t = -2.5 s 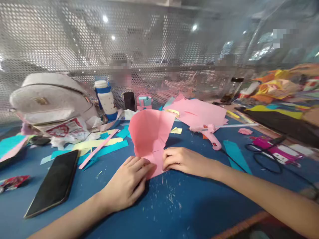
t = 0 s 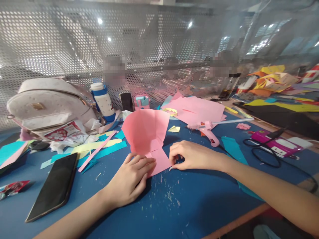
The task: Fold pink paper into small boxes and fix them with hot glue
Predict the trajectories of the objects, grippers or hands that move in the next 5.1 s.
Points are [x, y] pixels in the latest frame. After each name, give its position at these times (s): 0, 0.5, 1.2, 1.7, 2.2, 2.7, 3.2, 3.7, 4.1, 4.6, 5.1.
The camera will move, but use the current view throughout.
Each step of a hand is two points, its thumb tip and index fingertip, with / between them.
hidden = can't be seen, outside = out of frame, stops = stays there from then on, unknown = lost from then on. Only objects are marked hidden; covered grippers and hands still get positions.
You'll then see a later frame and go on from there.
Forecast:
small white strip: [170, 169] [158, 168] hidden hidden hidden [145, 183] [146, 182] [145, 183] [144, 177] [146, 172] [147, 171]
left hand: [147, 174]/[162, 164] [145, 173]/[158, 168] [137, 172]/[149, 165] [136, 173]/[148, 162] [133, 169]/[145, 149] [133, 170]/[145, 150] [133, 171]/[146, 152] stops
right hand: [175, 164]/[175, 167] [161, 164]/[160, 168] [151, 168]/[152, 170] [154, 173]/[157, 178] [145, 169]/[145, 171] [145, 180]/[147, 183] [149, 175]/[148, 178] [149, 180]/[150, 180] [149, 174]/[149, 174] [149, 167]/[147, 169] [148, 172]/[147, 173]

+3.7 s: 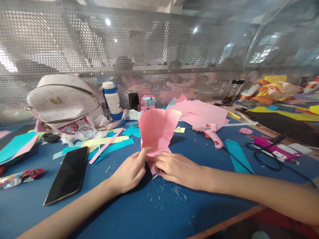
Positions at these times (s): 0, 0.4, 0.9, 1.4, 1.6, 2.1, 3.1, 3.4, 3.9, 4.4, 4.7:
small white strip: [155, 177] [154, 172] [155, 167] [157, 166] [157, 166] [159, 165] [156, 168] [153, 166] [153, 164] [181, 146] hidden
left hand: [144, 165]/[156, 151] [144, 165]/[156, 149] [144, 166]/[158, 150] [144, 164]/[157, 150] [144, 164]/[157, 151] [144, 166]/[157, 153] [154, 168]/[156, 168] [155, 168]/[156, 166] [153, 165]/[156, 163] [151, 170]/[153, 169] [152, 170]/[154, 167]
right hand: [159, 174]/[160, 175] [158, 169]/[158, 169] [159, 163]/[157, 164] [157, 167]/[156, 169] [157, 170]/[157, 171] [161, 161]/[159, 163] [157, 172]/[156, 168] [157, 168]/[156, 169] [156, 166]/[157, 166] [187, 144]/[185, 147] [185, 154]/[178, 155]

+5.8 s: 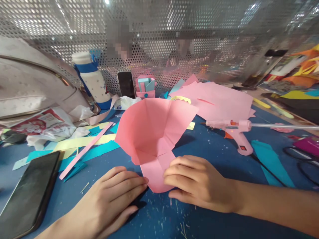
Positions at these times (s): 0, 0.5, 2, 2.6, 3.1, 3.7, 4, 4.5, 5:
left hand: [134, 203]/[150, 186] [136, 202]/[151, 189] [135, 199]/[152, 191] [135, 199]/[153, 191] [135, 201]/[153, 191] [134, 201]/[151, 191] [135, 201]/[151, 193] [135, 202]/[150, 194] [135, 202]/[154, 197]
right hand: [170, 193]/[166, 184] [171, 194]/[166, 193] [172, 225]/[167, 220] [171, 218]/[166, 214] [173, 220]/[168, 217] [172, 227]/[165, 220] [179, 233]/[162, 223] [175, 238]/[165, 224] outside/[163, 224]

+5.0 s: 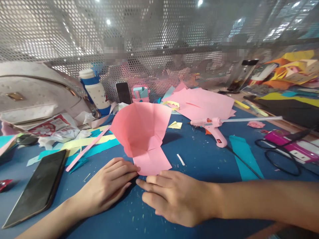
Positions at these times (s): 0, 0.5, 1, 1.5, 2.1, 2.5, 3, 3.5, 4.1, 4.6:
right hand: [155, 211]/[147, 196] [151, 214]/[141, 192] [156, 210]/[155, 208] [149, 212]/[140, 187] [149, 210]/[139, 190] [151, 213]/[145, 197] [148, 216]/[139, 188] [150, 216]/[141, 194] [151, 219]/[145, 194] [151, 212]/[154, 203]

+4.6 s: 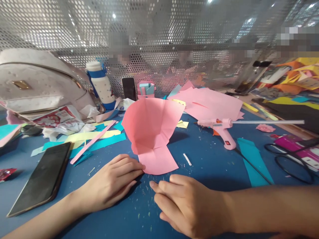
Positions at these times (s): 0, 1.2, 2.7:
left hand: [134, 179]/[148, 173] [132, 181]/[147, 174] [132, 182]/[144, 180]
right hand: [159, 211]/[161, 202] [162, 199]/[158, 195] [149, 187]/[144, 188]

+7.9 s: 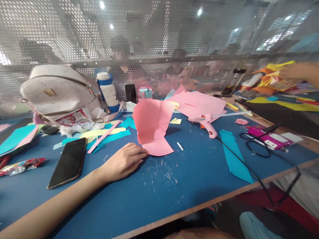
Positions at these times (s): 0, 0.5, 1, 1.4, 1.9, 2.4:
folded pink paper box piece: [153, 127] [157, 126] [155, 134] [157, 133] [157, 139] [154, 138]
left hand: [141, 160]/[151, 156] [143, 161]/[159, 152] [144, 144]/[145, 128] [151, 145]/[149, 145] [164, 153]/[160, 152] [134, 114]/[136, 111]

